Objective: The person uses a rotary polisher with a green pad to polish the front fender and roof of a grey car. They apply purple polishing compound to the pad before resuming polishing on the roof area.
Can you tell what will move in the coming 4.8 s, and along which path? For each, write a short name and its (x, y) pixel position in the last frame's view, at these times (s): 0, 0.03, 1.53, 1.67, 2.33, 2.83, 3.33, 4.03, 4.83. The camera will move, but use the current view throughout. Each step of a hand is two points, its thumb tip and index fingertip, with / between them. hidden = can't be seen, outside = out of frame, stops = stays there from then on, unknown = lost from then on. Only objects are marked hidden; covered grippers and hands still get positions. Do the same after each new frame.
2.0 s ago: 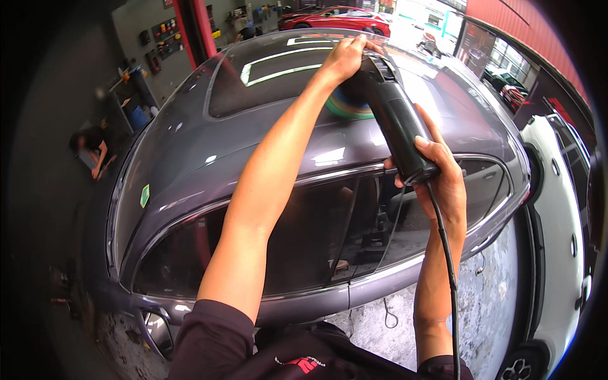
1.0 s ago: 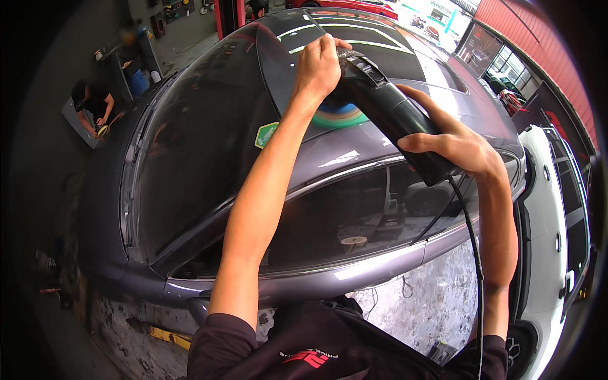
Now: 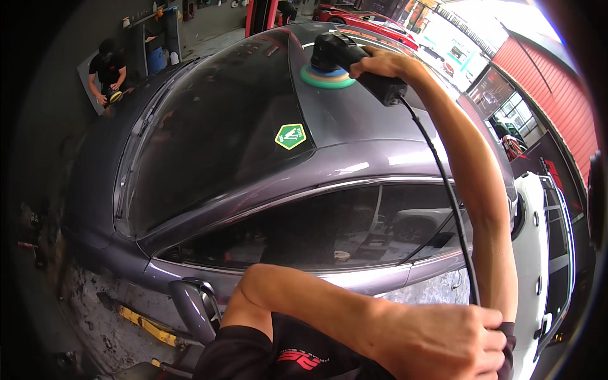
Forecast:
black rotary polisher with green pad: (353, 66) (350, 65) (354, 44) (351, 38) (325, 27) (321, 31) (334, 41) (352, 68) (319, 36)
left hand: outside outside (294, 141)/(277, 120) (301, 145)/(281, 122) (305, 148)/(289, 128) (304, 146)/(291, 127) (302, 141)/(292, 128) (306, 136)/(296, 124) (311, 152)/(301, 137)
right hand: (351, 77)/(354, 56) (350, 76)/(353, 56) (360, 52)/(371, 48) (356, 46)/(367, 42) (327, 35)/(339, 37) (331, 39)/(341, 39) (351, 51)/(354, 44) (384, 89)/(374, 68) (338, 44)/(343, 36)

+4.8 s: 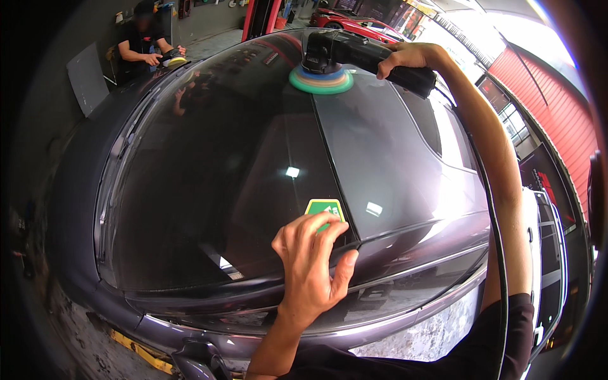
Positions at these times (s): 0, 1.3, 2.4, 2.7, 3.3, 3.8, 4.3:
black rotary polisher with green pad: (353, 59) (378, 74) (437, 141) (428, 119) (413, 87) (392, 66) (392, 60)
left hand: (359, 251)/(344, 225) (350, 245)/(328, 213) (339, 227)/(322, 198) (338, 230)/(321, 199) (335, 236)/(321, 204) (336, 243)/(320, 211) (335, 247)/(320, 214)
right hand: (381, 76)/(380, 63) (412, 98)/(404, 72) (470, 191)/(460, 150) (455, 157)/(450, 126) (429, 112)/(428, 96) (400, 79)/(409, 77) (389, 67)/(396, 68)

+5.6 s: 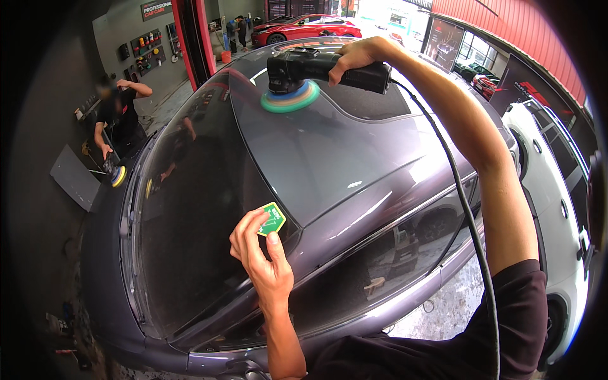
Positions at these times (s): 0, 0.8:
right hand: (333, 85)/(340, 73) (348, 92)/(352, 77)

